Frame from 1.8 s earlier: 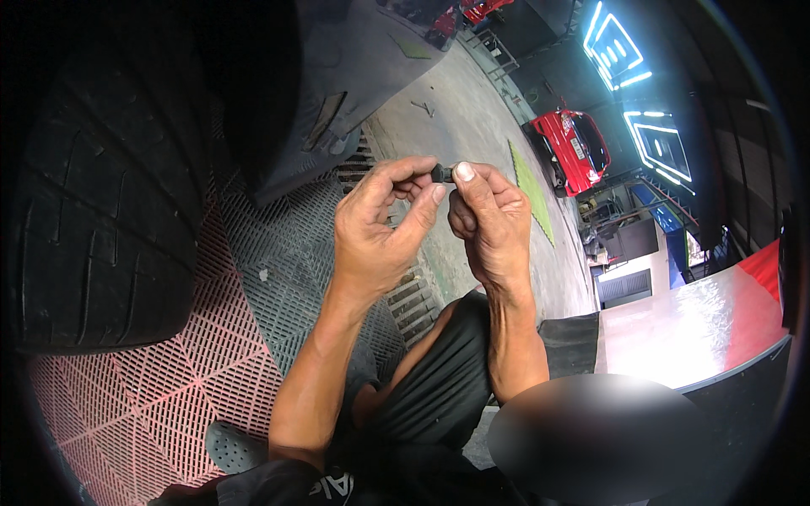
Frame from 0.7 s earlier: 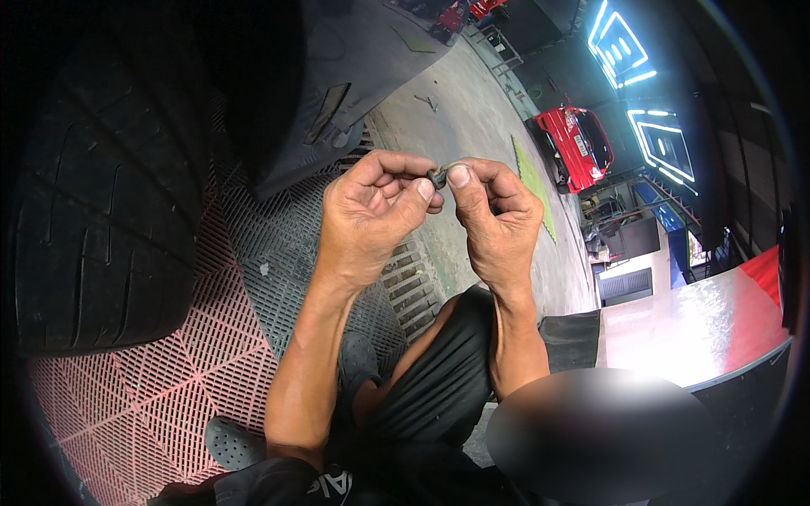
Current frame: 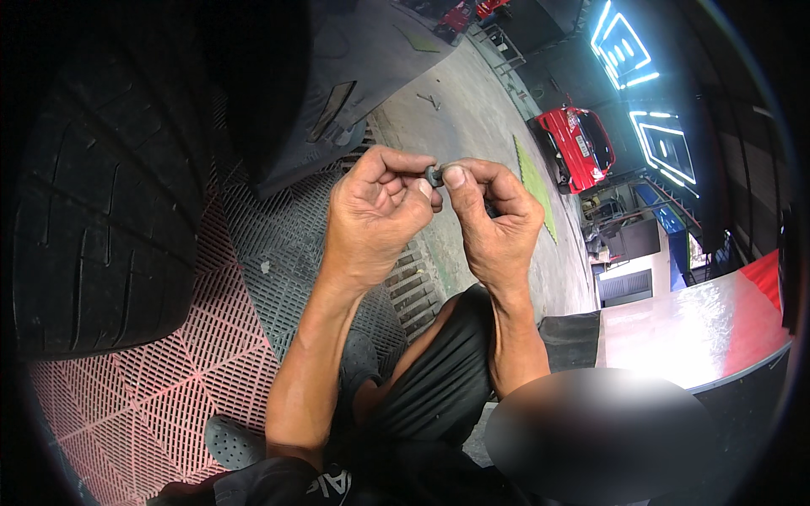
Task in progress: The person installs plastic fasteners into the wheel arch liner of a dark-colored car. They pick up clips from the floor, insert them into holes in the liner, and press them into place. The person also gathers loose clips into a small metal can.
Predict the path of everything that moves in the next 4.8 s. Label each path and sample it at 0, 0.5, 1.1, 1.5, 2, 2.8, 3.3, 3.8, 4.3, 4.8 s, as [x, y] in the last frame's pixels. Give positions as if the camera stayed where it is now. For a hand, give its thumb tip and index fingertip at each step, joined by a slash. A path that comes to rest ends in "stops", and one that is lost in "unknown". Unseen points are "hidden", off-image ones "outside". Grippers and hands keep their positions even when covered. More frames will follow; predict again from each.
left hand: [428, 190]/[429, 165] [429, 191]/[425, 160] [438, 196]/[429, 165] [428, 190]/[419, 168] [430, 195]/[418, 182] [422, 185]/[415, 172] [423, 197]/[419, 183] [439, 196]/[441, 190] [441, 190]/[427, 193] [439, 186]/[430, 189]
right hand: [449, 175]/[447, 164] [439, 189]/[446, 162] [442, 192]/[448, 164] [436, 194]/[443, 157] [415, 207]/[431, 172] [421, 188]/[427, 165] [414, 197]/[426, 177] [414, 206]/[432, 180] [419, 203]/[437, 179] [416, 200]/[440, 173]

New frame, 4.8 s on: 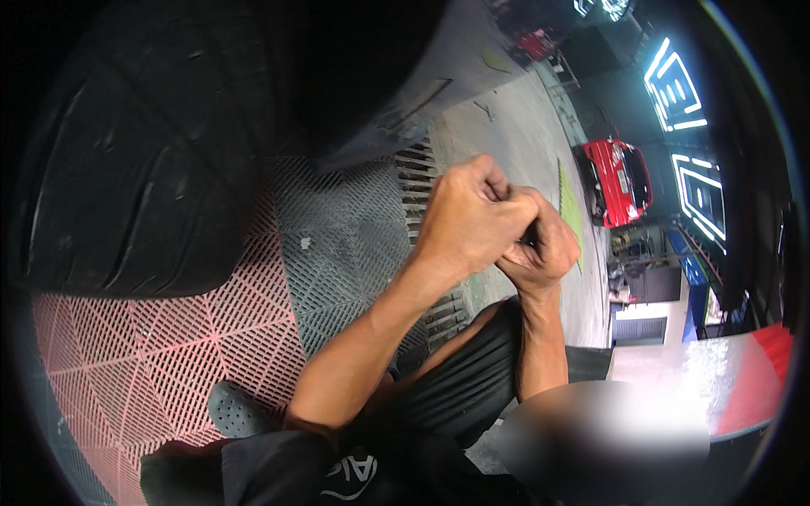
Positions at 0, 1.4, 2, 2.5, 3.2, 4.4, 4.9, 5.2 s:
black plastic push clip: hidden [493, 204] [493, 223] [497, 216] [518, 217] [443, 171] hidden hidden
left hand: [515, 199]/[505, 200] [480, 205]/[488, 200] [470, 226]/[479, 222] [481, 217]/[483, 226] [506, 203]/[504, 224] [433, 170]/[435, 165] [311, 167]/[308, 161] [319, 163]/[317, 157]
right hand: [490, 207]/[520, 187] [489, 220]/[497, 185] [490, 235]/[496, 206] [492, 226]/[494, 199] [513, 225]/[515, 200] [452, 170]/[449, 164] [401, 181]/[411, 167] [408, 189]/[415, 176]

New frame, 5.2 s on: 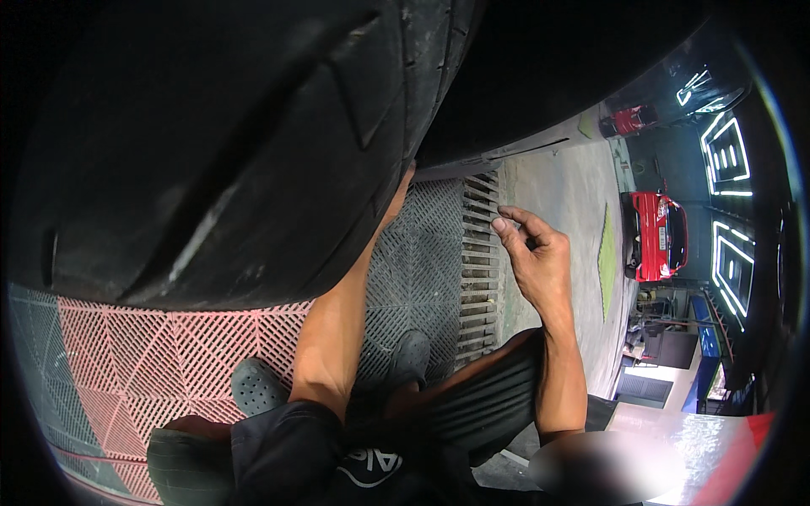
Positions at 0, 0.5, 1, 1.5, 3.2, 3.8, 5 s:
black plastic push clip: hidden hidden [415, 155] hidden [548, 234] [562, 243] [403, 159]
left hand: [403, 169]/[400, 162] [405, 161]/[403, 152] [409, 157]/[411, 152] [401, 156]/[403, 161] [543, 232]/[541, 228] [556, 247]/[551, 227] [406, 164]/[401, 157]
right hand: [497, 224]/[503, 212] [503, 230]/[508, 217] [508, 238]/[514, 227] [506, 238]/[513, 225] [562, 226]/[543, 224] [577, 242]/[556, 243] [546, 233]/[537, 227]

